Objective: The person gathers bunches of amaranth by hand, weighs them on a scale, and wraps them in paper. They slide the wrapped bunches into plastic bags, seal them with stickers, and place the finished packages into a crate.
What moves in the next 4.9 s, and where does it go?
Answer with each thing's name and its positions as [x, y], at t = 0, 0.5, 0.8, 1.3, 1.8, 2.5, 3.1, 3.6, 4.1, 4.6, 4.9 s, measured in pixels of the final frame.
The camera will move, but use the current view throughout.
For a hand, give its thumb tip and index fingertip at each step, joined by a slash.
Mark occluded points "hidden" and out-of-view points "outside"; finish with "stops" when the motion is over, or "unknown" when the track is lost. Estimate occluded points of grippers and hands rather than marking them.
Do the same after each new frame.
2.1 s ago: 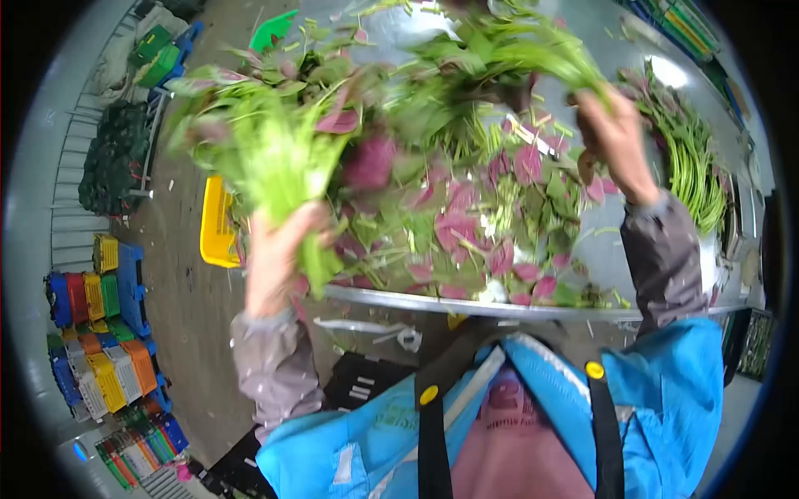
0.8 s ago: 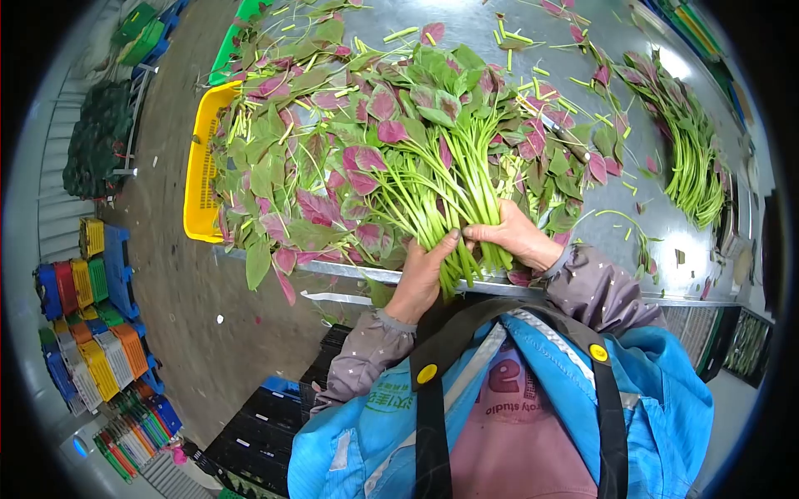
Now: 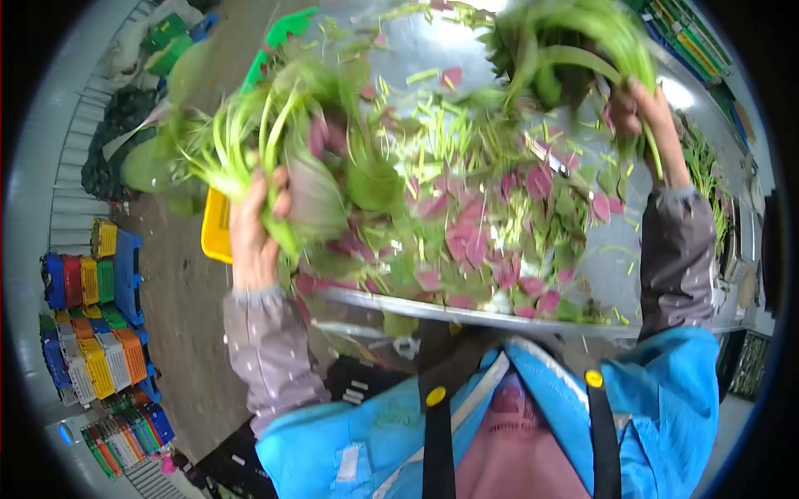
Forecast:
amaranth bunch: [262, 143] [322, 170] [409, 237] [457, 210] [439, 202] [421, 199] [421, 190] [500, 124] [734, 245] hidden hidden
amaranth bunch: [581, 50] [521, 67] [486, 196] hidden hidden hidden hidden hidden hidden hidden hidden
left hand: [259, 178]/[266, 164] [399, 210]/[390, 201] [471, 271]/[474, 260] [502, 261]/[512, 256] [497, 265]/[497, 254] [366, 212]/[361, 205] [343, 209]/[346, 203] [503, 154]/[492, 123] [749, 253]/[747, 251] unknown
right hand: [608, 78]/[603, 85] [545, 127]/[546, 150] [484, 276]/[482, 260] [490, 284]/[486, 289] [521, 284]/[510, 280] [518, 287]/[518, 284] [513, 295]/[513, 287] [594, 309]/[596, 301] [674, 357]/[673, 354] [702, 351]/[701, 350] [720, 337]/[718, 335]

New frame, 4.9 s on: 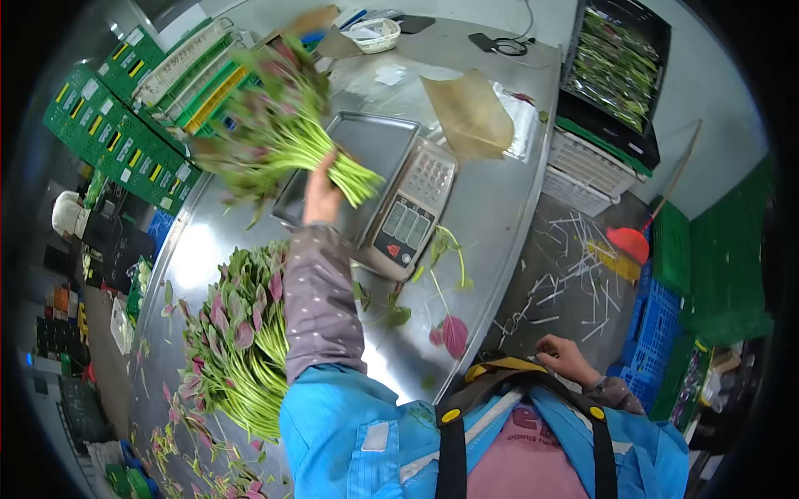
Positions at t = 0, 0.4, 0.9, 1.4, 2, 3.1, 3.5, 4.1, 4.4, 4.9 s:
amaranth bunch: [281, 131] [330, 165] [331, 172] [331, 172] [331, 168] [456, 128] [466, 113] [548, 139] [541, 144] [524, 133]
brown wrapping sheet: [469, 115] [469, 115] [463, 111] [485, 137] [449, 103] [449, 103] [509, 114] [555, 118] [547, 121] [531, 109]
left hand: [333, 151]/[335, 148] [336, 184]/[335, 192] [396, 283]/[382, 287] [460, 318]/[445, 305] [329, 171]/[339, 176] [482, 157]/[477, 161] [468, 169]/[459, 174] [507, 153]/[507, 152] [534, 164]/[526, 142] [520, 140]/[516, 134]
right hand: [540, 356]/[539, 348] [534, 209]/[530, 205] [496, 121]/[497, 120] [526, 140]/[516, 133] [344, 155]/[352, 165] [488, 150]/[488, 156] [508, 107]/[502, 105] [525, 119]/[525, 128] [533, 148]/[508, 145] [554, 153]/[524, 139]

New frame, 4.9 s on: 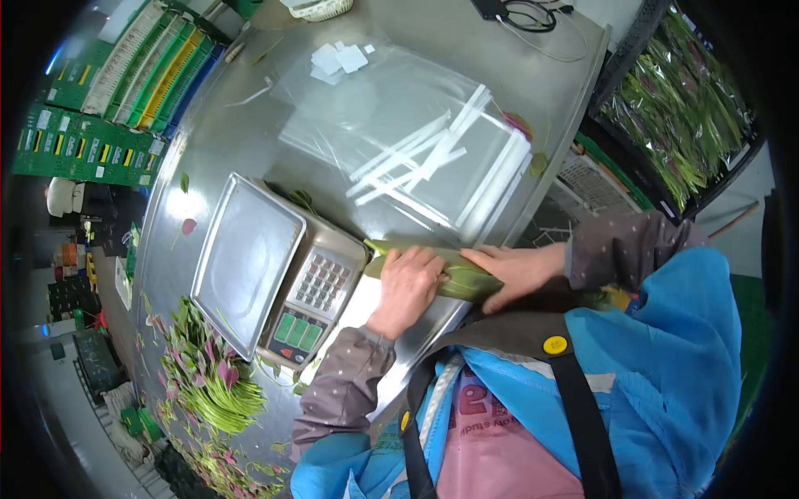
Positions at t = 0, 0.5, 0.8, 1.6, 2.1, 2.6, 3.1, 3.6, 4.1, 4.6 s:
amaranth bunch: [449, 272] [486, 198] [485, 209] [483, 207] [441, 211] [419, 252] [399, 246] [248, 221] [368, 206] [401, 254]
brown wrapping sheet: [452, 274] [487, 194] [488, 208] [486, 208] [440, 214] [414, 227] [403, 216] [244, 235] [376, 233] [262, 125]
clear plastic bag: hidden [383, 108] [387, 113] [390, 156] [410, 194] [409, 234] [396, 238] [170, 277] [369, 214] [370, 202]
left hand: [442, 276]/[439, 265] [379, 156]/[385, 138] [389, 169]/[392, 148] [397, 167]/[397, 161] [404, 228]/[372, 213] [383, 274]/[377, 258] [427, 359]/[427, 357] [68, 340]/[77, 292] [294, 213]/[327, 195] [283, 214]/[324, 191]
right hand: [489, 309]/[467, 250] [545, 262]/[537, 201] [544, 266]/[537, 207] [532, 262]/[533, 203] [491, 258]/[483, 203] [458, 229]/[455, 214] [504, 305]/[508, 301] outside [295, 95]/[263, 87] [223, 108]/[222, 78]

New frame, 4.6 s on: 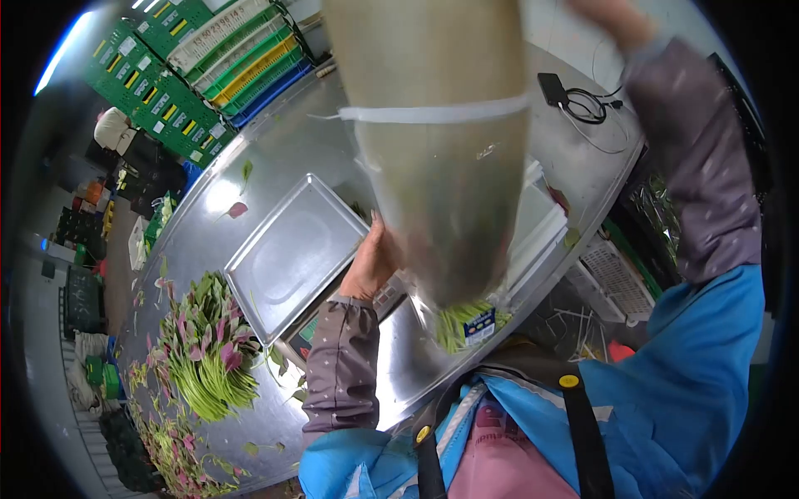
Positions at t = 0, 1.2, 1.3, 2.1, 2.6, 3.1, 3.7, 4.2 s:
amaranth bunch: [459, 274] [443, 230] [440, 232] [445, 239] [450, 245] [449, 244] [457, 224] [439, 259]
brown wrapping sheet: [437, 125] [522, 79] stops
clear plastic bag: [447, 225] [447, 241] [444, 242] [450, 249] [453, 255] [449, 244] [457, 224] [439, 262]
left hand: [376, 210]/[408, 208] [442, 330]/[415, 315] [443, 338]/[432, 325] [434, 342]/[448, 340] [415, 346]/[396, 316] [420, 302]/[429, 312] [340, 264]/[379, 238] [436, 307]/[432, 303]
right hand: [485, 100]/[458, 84] [506, 297]/[492, 269] [481, 282]/[469, 250] [444, 352]/[448, 346] [573, 341]/[564, 328] [510, 269]/[514, 274] [538, 183]/[509, 194] [477, 295]/[483, 275]

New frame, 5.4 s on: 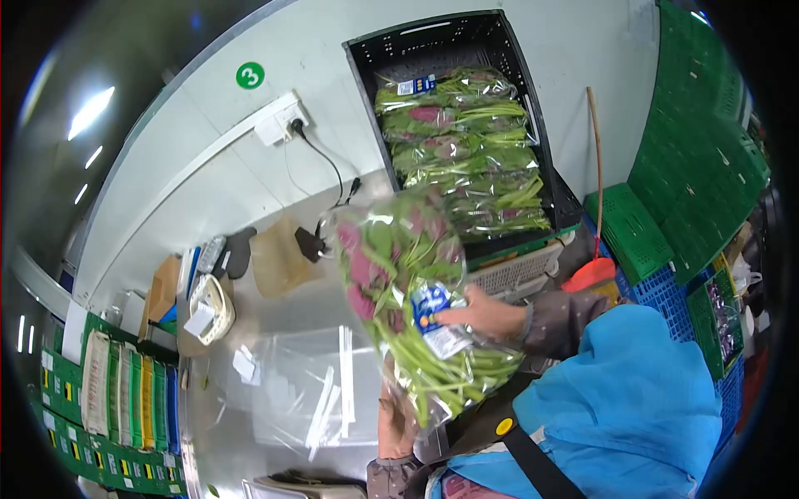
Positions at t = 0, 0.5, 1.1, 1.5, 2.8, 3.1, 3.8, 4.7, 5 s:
amaranth bunch: [418, 299] [424, 87] [430, 88] [396, 109] hidden hidden hidden hidden hidden
clear plastic bag: [418, 299] [424, 87] [430, 88] [396, 109] hidden hidden hidden hidden hidden
left hand: [380, 400]/[393, 364] [419, 311]/[428, 307] [413, 326]/[418, 328] [414, 337]/[417, 333] outside outside outside unknown
right hand: [438, 322]/[425, 304] [469, 66]/[460, 63] [449, 77]/[443, 65] [379, 68]/[372, 64] outside outside outside outside outside

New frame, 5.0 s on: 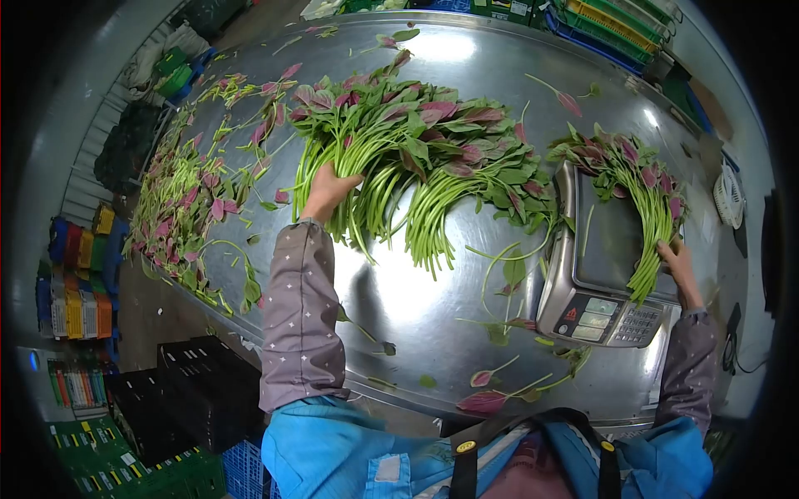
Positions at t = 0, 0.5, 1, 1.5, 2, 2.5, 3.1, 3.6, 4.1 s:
amaranth bunch: [356, 143] [304, 99] [406, 301] [419, 311] [375, 326] [410, 329] [431, 334] [416, 327] [420, 327]
handful of amaranth: hidden hidden hidden hidden [660, 161] [669, 228] stops
left hand: [359, 178]/[342, 167] [328, 147]/[312, 135] [442, 352]/[450, 339] [450, 358]/[452, 345] [434, 350]/[435, 351] [461, 349]/[461, 345] [475, 367]/[472, 351] [471, 358]/[468, 349] [478, 363]/[477, 354]
right hand: [660, 244]/[660, 240] [546, 246]/[542, 234] [454, 373]/[455, 344] [458, 370]/[454, 343] [686, 265]/[678, 248] [648, 278]/[668, 256] [506, 367]/[514, 357] [668, 246]/[675, 243] [489, 388]/[495, 372]

